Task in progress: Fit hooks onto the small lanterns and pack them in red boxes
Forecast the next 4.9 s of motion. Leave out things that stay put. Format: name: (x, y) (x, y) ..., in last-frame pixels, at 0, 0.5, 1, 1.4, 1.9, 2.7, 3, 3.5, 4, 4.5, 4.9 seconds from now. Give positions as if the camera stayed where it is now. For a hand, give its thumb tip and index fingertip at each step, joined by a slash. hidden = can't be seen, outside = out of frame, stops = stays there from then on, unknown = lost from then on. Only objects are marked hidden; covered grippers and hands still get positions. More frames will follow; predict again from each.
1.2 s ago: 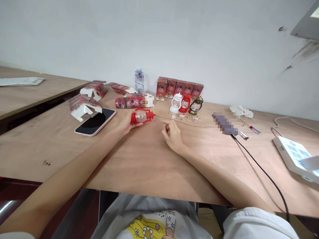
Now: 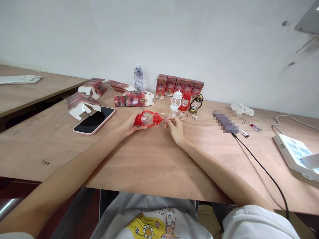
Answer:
small red lantern: (148, 119) (147, 119) (148, 120) (148, 120) (148, 120) (146, 118) (147, 119) (149, 122) (151, 126) (153, 130) (153, 129)
thin wire hook: (164, 121) (163, 121) (163, 122) (163, 122) (163, 122) (164, 119) (164, 120) (163, 124) (164, 127) stops
left hand: (142, 113)/(147, 115) (142, 113)/(146, 115) (142, 113)/(147, 115) (143, 113)/(147, 116) (143, 114)/(147, 116) (139, 111)/(145, 113) (141, 112)/(143, 115) (144, 113)/(144, 117) (149, 120)/(147, 118) (153, 132)/(152, 126) (154, 129)/(152, 126)
right hand: (167, 120)/(168, 120) (168, 120)/(168, 119) (167, 120)/(167, 119) (167, 120)/(168, 119) (167, 120)/(168, 119) (167, 122)/(168, 121) (166, 122)/(168, 123) (166, 124)/(166, 125) (165, 127)/(166, 128) (164, 129)/(162, 128) (165, 128)/(163, 128)

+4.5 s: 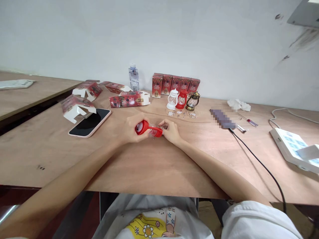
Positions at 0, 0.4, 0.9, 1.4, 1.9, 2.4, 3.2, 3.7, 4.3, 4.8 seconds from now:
small red lantern: (149, 129) (149, 129) (150, 128) (145, 121) (147, 122) (149, 123) (151, 122) (147, 119) (149, 118) (160, 119)
thin wire hook: (160, 127) (160, 127) (162, 125) (160, 124) (161, 125) (164, 124) (165, 123) (165, 118) hidden hidden
left hand: (150, 132)/(148, 126) (150, 129)/(148, 126) (151, 127)/(149, 125) (140, 113)/(139, 116) (143, 116)/(141, 116) (145, 118)/(143, 118) (146, 117)/(144, 117) (142, 114)/(140, 115) (140, 112)/(142, 115) (149, 119)/(153, 121)
right hand: (161, 128)/(159, 128) (162, 127)/(160, 127) (164, 125)/(163, 123) (162, 125)/(160, 124) (163, 124)/(162, 122) (163, 123)/(162, 122) (165, 121)/(165, 120) (167, 118)/(167, 118) (157, 124)/(161, 111) (160, 119)/(164, 113)

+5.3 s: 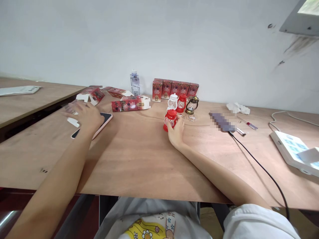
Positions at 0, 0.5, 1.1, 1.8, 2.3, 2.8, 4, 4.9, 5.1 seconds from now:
red cardboard lantern box: (74, 111) (103, 111) (148, 112) (153, 118) (151, 118) (150, 117) (149, 120) (148, 120) (147, 122)
right hand: (168, 120)/(174, 115) (154, 139)/(149, 138) (149, 138)/(144, 129) (157, 129)/(156, 123) (163, 128)/(156, 127) (156, 129)/(156, 122) (165, 127)/(155, 125) (161, 126)/(155, 122) (161, 129)/(153, 123)

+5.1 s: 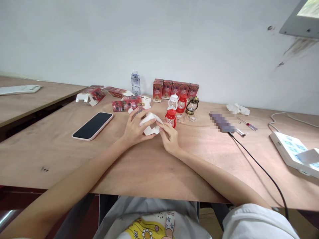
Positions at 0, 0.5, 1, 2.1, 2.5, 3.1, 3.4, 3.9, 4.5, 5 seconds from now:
small red lantern: (171, 119) (171, 119) (171, 119) (171, 119) (171, 119) (171, 120) (173, 109) (154, 99) (152, 109) (156, 110)
red cardboard lantern box: (148, 121) (146, 123) (144, 123) (146, 124) (152, 119) (149, 122) (149, 122) (151, 122) (152, 124) (154, 125)
left hand: (155, 132)/(156, 120) (153, 131)/(152, 126) (156, 134)/(156, 127) (152, 136)/(154, 128) (157, 142)/(155, 115) (154, 126)/(142, 103) (154, 128)/(141, 105) (158, 129)/(140, 108) (157, 128)/(147, 105) (158, 131)/(152, 108)
right hand: (161, 129)/(154, 123) (159, 131)/(156, 120) (155, 132)/(155, 126) (152, 134)/(155, 119) (153, 134)/(156, 128) (167, 122)/(173, 111) (174, 109)/(183, 95) (156, 98)/(164, 79) (152, 116)/(150, 106) (155, 112)/(155, 107)

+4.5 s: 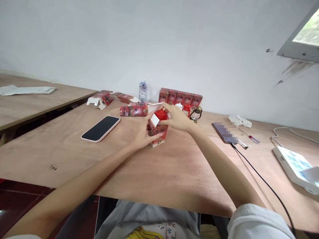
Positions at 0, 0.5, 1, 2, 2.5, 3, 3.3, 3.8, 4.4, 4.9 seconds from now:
red cardboard lantern box: (158, 130) (160, 131) (160, 133) (161, 135) (160, 135) (168, 97) (178, 91) (171, 101) stops
small white lantern: (179, 107) (179, 107) (179, 107) (179, 107) (179, 107) (179, 107) (179, 107) (179, 107) (161, 109) (151, 128)
left hand: (162, 134)/(155, 112) (164, 137)/(159, 115) (164, 137)/(155, 115) (162, 139)/(158, 121) (162, 138)/(155, 119) (155, 134)/(151, 124) (152, 135)/(151, 130) (153, 135)/(153, 131) (158, 137)/(154, 127) (161, 136)/(156, 124)
right hand: (159, 122)/(158, 113) (162, 119)/(162, 115) (160, 125)/(161, 123) (160, 125)/(152, 118) (161, 127)/(152, 123) (171, 105)/(172, 87) (178, 93)/(180, 81) (170, 100)/(174, 93) (173, 99)/(171, 105) (165, 131)/(162, 127)

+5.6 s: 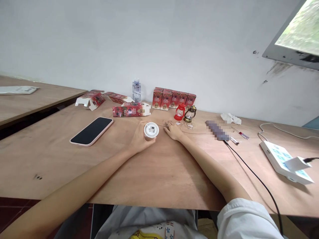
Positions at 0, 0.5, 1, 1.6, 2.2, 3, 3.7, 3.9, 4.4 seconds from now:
cluster of small silver parts: (169, 123) (166, 126) (161, 131) (163, 134) stops
right hand: (164, 127)/(165, 124) (162, 131)/(162, 125) (161, 133)/(158, 124) (175, 127)/(174, 126) (164, 131)/(162, 129) (163, 130)/(158, 127) (162, 132)/(162, 133) stops

